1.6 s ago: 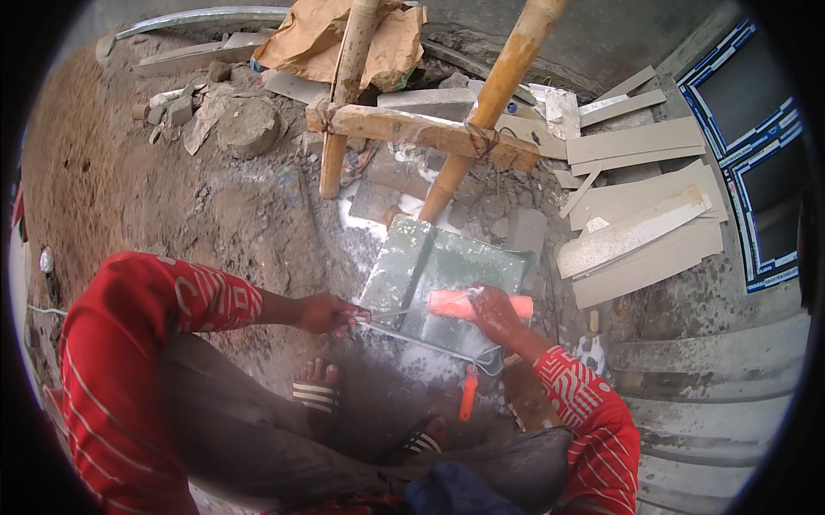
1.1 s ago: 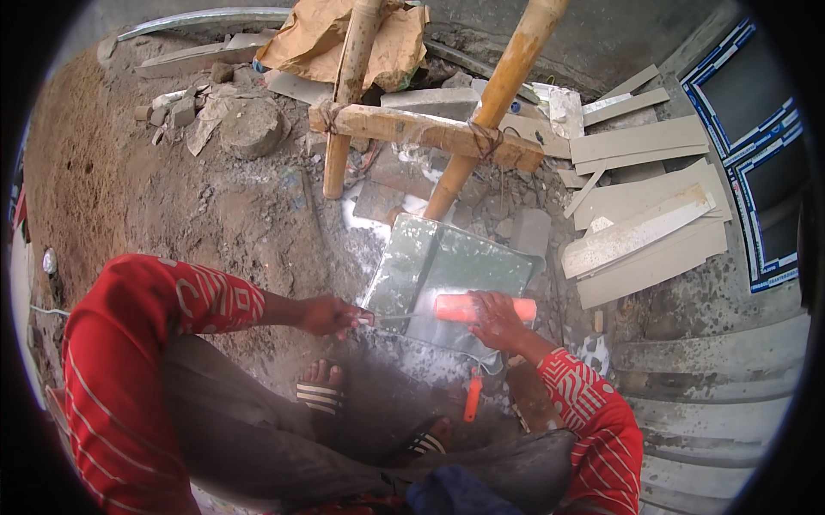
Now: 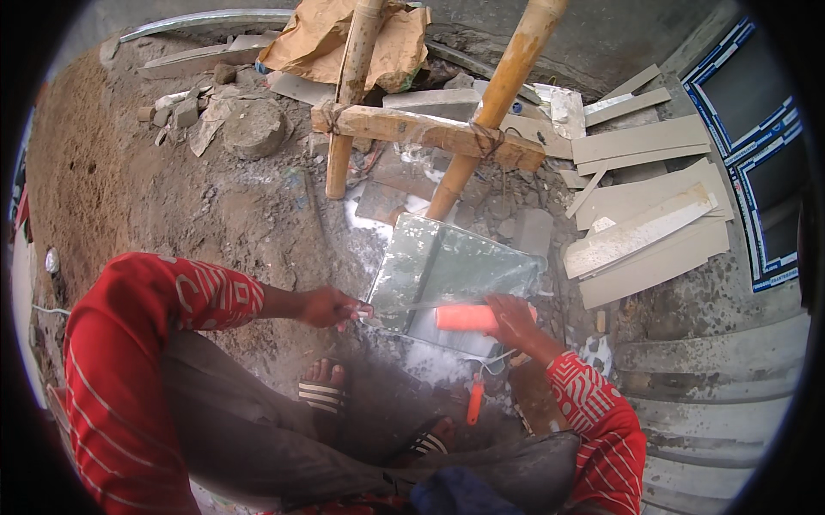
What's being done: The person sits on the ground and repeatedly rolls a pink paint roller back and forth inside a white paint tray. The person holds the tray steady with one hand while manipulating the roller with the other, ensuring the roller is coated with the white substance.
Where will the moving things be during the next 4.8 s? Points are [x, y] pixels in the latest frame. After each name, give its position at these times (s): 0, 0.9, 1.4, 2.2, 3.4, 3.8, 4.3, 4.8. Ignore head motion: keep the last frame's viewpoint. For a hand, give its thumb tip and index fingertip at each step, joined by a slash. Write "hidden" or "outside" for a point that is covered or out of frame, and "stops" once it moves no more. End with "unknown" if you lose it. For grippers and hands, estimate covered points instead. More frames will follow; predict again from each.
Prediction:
light green water hose: [361, 312] [364, 310] [363, 319] [363, 330] stops
left hand: [357, 316]/[369, 313] [356, 317]/[369, 313] [357, 326]/[370, 322] [358, 336]/[369, 333] [361, 339]/[374, 336] stops
right hand: [488, 331]/[489, 296] [508, 328]/[507, 289] [502, 335]/[525, 292] [504, 332]/[521, 299] [533, 283]/[523, 306] [533, 282]/[523, 306] [532, 283]/[523, 307] [530, 284]/[527, 300]

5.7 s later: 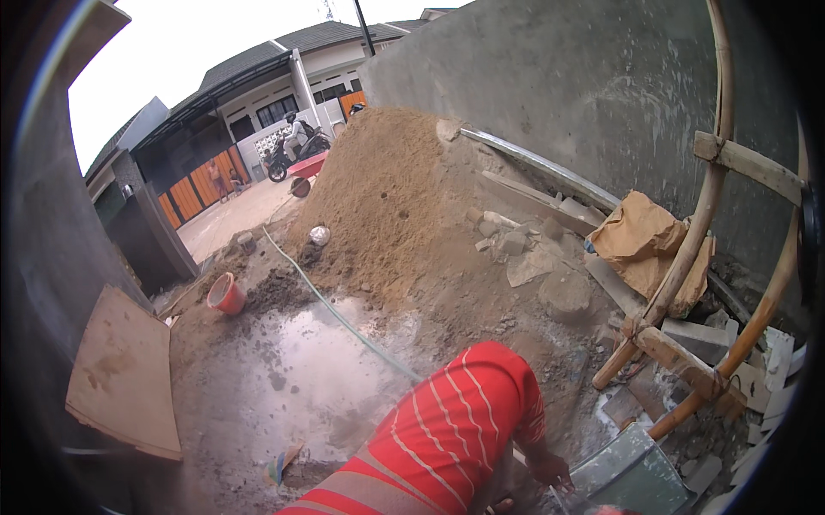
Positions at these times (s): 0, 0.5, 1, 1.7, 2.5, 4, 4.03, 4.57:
pink paint roller with orange handle: [611, 510] outside outside outside outside stops
right hand: [643, 512]/[649, 507] outside outside/[637, 509] outside/[637, 508] outside/[632, 514] outside outside outside/[626, 514]

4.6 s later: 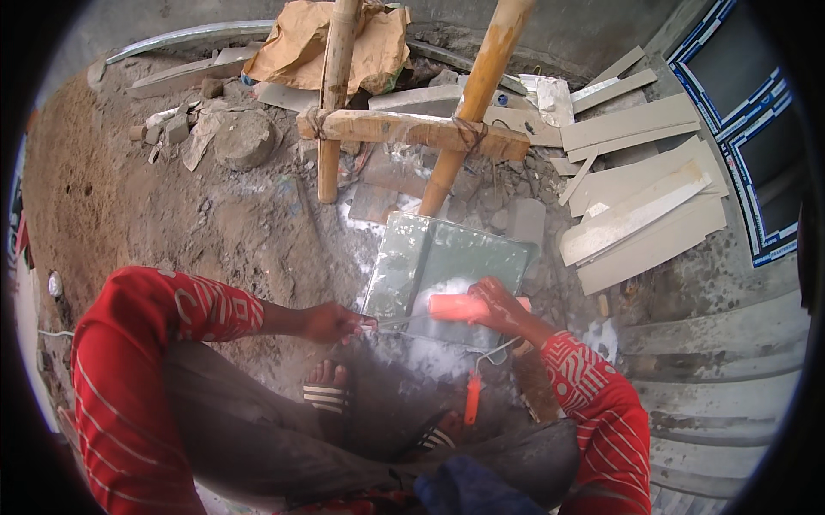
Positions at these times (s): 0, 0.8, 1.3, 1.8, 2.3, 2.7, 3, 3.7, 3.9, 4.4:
pink paint roller with orange handle: [476, 308] [475, 290] [473, 286] [472, 285] [473, 286] [477, 283] [476, 282] [502, 281] [500, 278] [498, 275]
light green water hose: [363, 324] [364, 317] [362, 310] [361, 300] [362, 305] [362, 298] [363, 302] [369, 310] stops
left hand: [360, 330]/[373, 323] [358, 324]/[372, 317] [356, 316]/[368, 311] [357, 307]/[369, 301] [351, 311]/[367, 307] [349, 303]/[367, 299] [354, 308]/[371, 299] [362, 319]/[381, 313] stops
right hand: [474, 319]/[473, 297] [493, 302]/[498, 277] [442, 314]/[450, 272] [459, 305]/[458, 267] [526, 295]/[532, 295] [524, 300]/[523, 303] [528, 294]/[525, 297] [523, 278]/[537, 273] [524, 272]/[533, 242] [516, 270]/[526, 247]

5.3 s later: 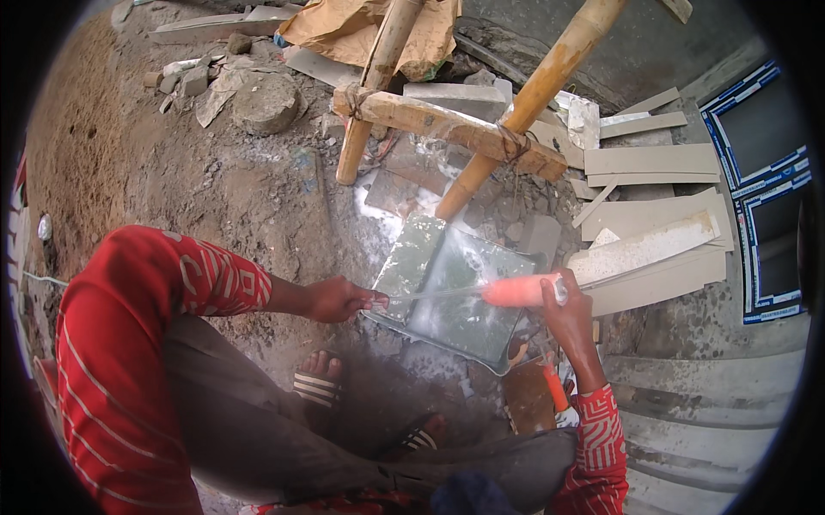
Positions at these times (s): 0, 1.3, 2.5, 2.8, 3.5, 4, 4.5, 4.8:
pink paint roller with orange handle: [522, 291] [529, 307] [474, 314] [470, 319] [466, 328] [464, 304] [462, 281] [473, 296]
light green water hose: [375, 301] [378, 311] [369, 317] [368, 314] [374, 310] [379, 296] [384, 290] [364, 298]
left hand: [366, 306]/[386, 300] [368, 318]/[389, 312] [358, 323]/[377, 320] [358, 321]/[377, 317] [367, 324]/[387, 317] [371, 312]/[393, 303] [377, 306]/[400, 299] [361, 305]/[380, 301]
right hand: [546, 284]/[556, 276] [556, 319]/[564, 285] [510, 312]/[512, 301] [508, 315]/[509, 305] [452, 347]/[460, 316] [452, 308]/[453, 288] [468, 299]/[465, 278] [450, 302]/[447, 279]

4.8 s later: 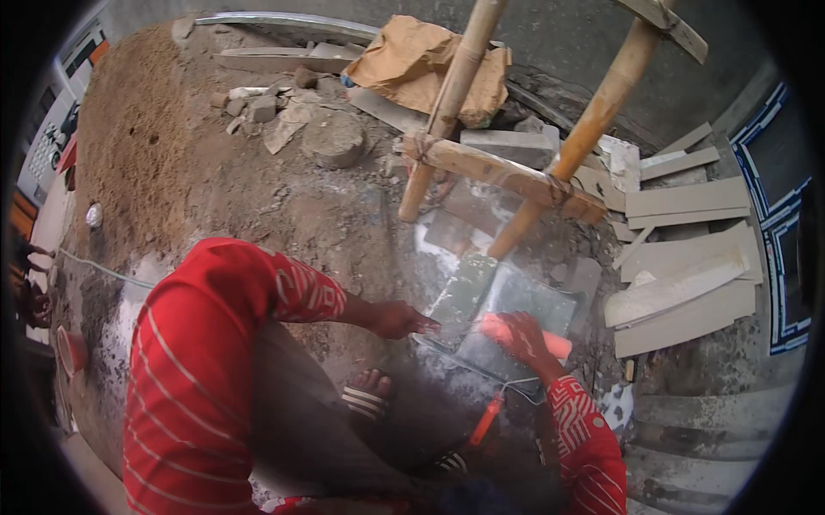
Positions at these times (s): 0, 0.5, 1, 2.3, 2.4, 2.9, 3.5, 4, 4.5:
pink paint roller with orange handle: [523, 335] [540, 342] [539, 341] [534, 341] stops
light green water hose: [425, 324] [433, 329] [430, 328] [425, 346] stops
left hand: [422, 330]/[439, 329] [424, 331]/[443, 328] [420, 329]/[440, 329] [417, 347]/[433, 347] [418, 345]/[434, 347] [419, 351]/[433, 351] [419, 355]/[434, 353] [423, 349]/[436, 349] [420, 355]/[435, 354]
right hand: [501, 338]/[502, 316] [506, 331]/[511, 311] [501, 319]/[505, 307] [557, 367]/[572, 341] [559, 367]/[572, 340] [562, 375]/[566, 353] [579, 361]/[576, 352] [561, 360]/[567, 344] [563, 366]/[568, 350]

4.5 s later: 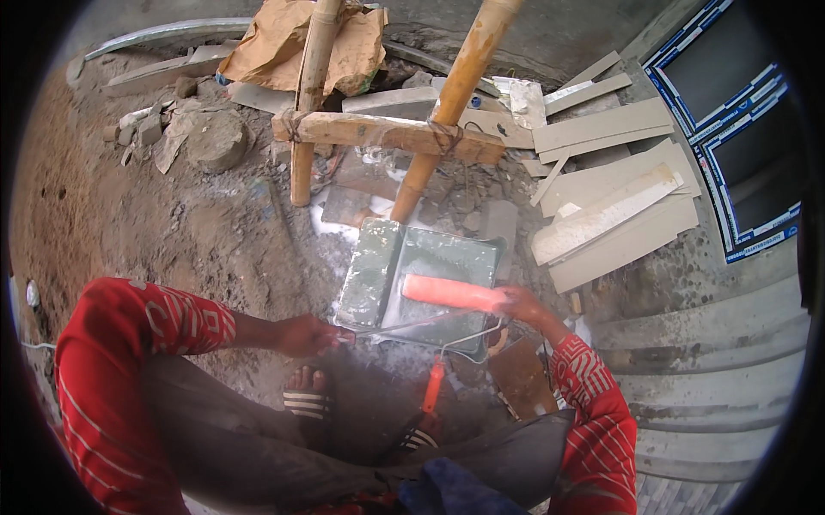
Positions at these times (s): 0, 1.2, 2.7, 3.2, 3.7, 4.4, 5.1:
light green water hose: [342, 336] [339, 319] [341, 333] [341, 330] [334, 314] stops
left hand: [335, 343]/[351, 337] [333, 328]/[349, 321] [333, 339]/[348, 333] [333, 336]/[350, 329] [325, 322]/[341, 315] [323, 319]/[341, 313] [325, 315]/[341, 310]
right hand: [494, 310]/[495, 292] [492, 315]/[494, 290] [488, 313]/[495, 291] [486, 313]/[492, 285] [456, 317]/[473, 282] [399, 277]/[397, 269] [431, 321]/[438, 283]

